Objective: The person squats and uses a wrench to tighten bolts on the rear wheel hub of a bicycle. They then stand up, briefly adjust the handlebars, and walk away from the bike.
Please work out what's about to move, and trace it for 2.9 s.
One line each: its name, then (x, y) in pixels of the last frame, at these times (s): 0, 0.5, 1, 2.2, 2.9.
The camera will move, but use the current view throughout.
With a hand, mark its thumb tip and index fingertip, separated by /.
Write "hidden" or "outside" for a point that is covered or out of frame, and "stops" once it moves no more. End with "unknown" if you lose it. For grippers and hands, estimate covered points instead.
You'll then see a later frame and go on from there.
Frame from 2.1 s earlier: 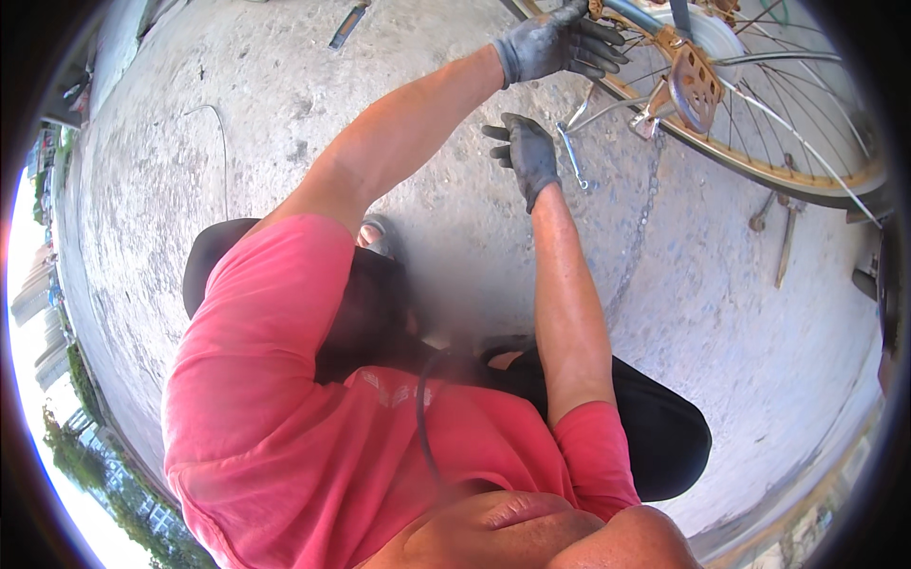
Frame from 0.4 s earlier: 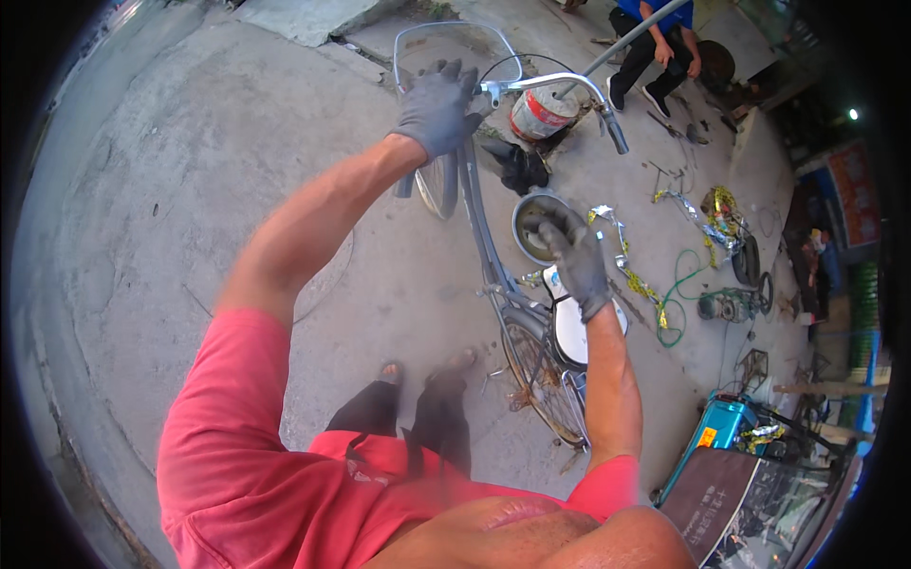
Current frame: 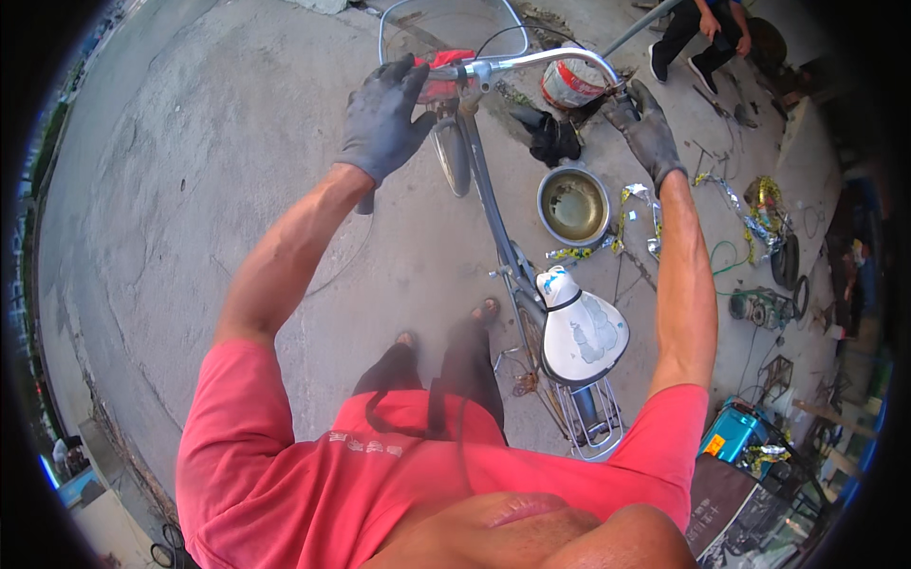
gray-blue bicycle with white saddle: (510, 256) (524, 224) (515, 232) (563, 188) (602, 194)
left hand: (427, 111)/(425, 63) (423, 114)/(424, 73) (429, 111)/(426, 70) (376, 137)/(383, 106) (357, 141)/(372, 115)
right hand: (608, 109)/(637, 82) (596, 95)/(602, 61) (615, 111)/(610, 106) (581, 104)/(578, 89) (593, 107)/(585, 97)

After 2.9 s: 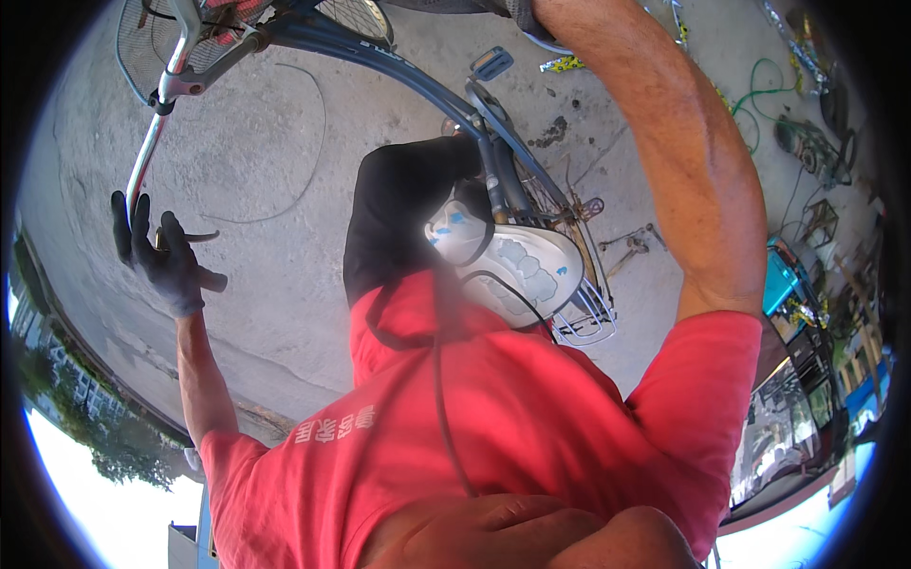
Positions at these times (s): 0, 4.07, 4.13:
left hand: (160, 215)/(145, 192) (151, 184)/(143, 162) (182, 174)/(184, 157)
right hand: outside (657, 200)/(672, 185) (657, 258)/(661, 250)

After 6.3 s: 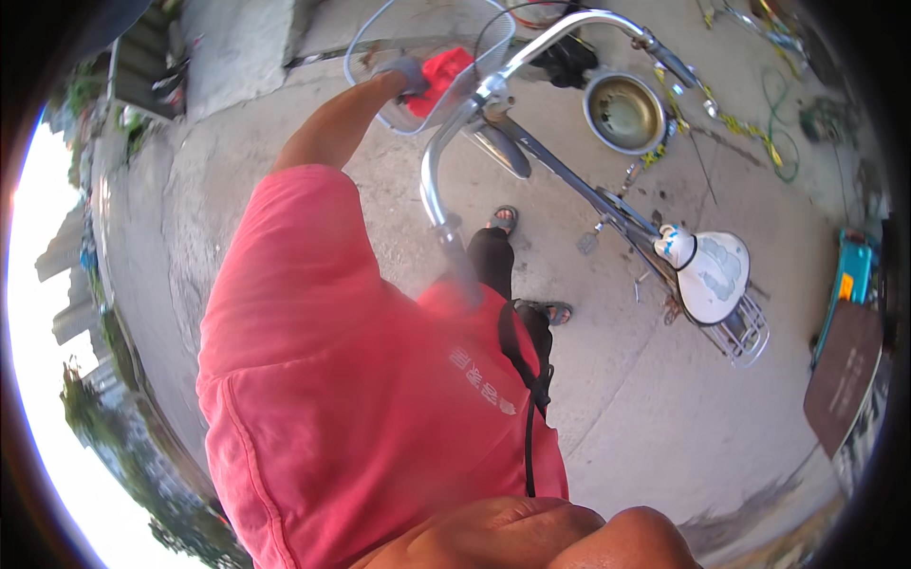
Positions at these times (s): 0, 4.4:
black hand tool: (406, 94) (798, 374)
left hand: (421, 92)/(404, 95) (772, 274)/(764, 271)
right hand: (551, 434)/(546, 430) (795, 373)/(791, 375)

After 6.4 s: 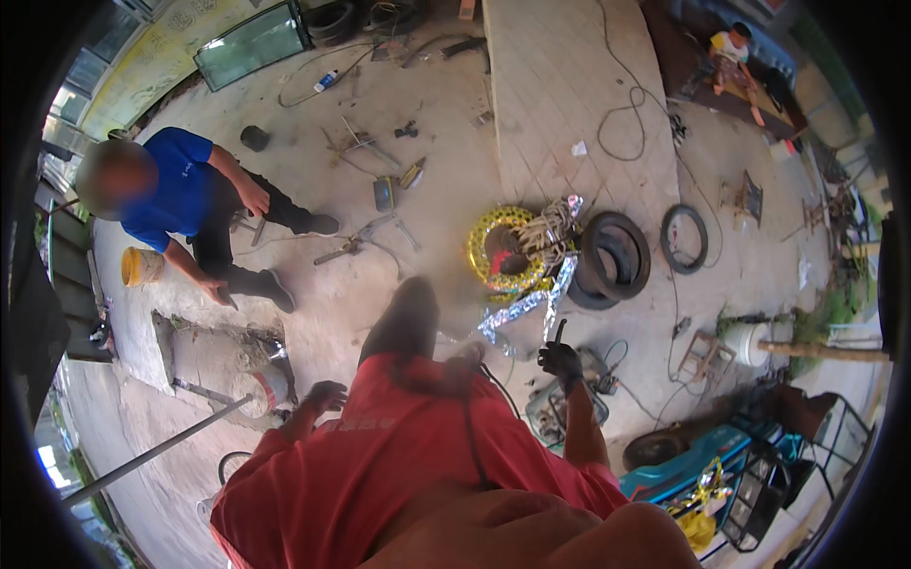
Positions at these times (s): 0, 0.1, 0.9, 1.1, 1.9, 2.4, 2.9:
black hand tool: (558, 337) (555, 328) hidden hidden (627, 17) hidden hidden
left hand: (339, 386)/(346, 388) (338, 378)/(344, 379) (390, 78)/(391, 85) (418, 67)/(415, 78) outside outside outside
right hand: (554, 347)/(551, 346) (547, 342)/(544, 341) (573, 202)/(571, 209) (581, 170)/(578, 177) (623, 19)/(623, 23) outside outside

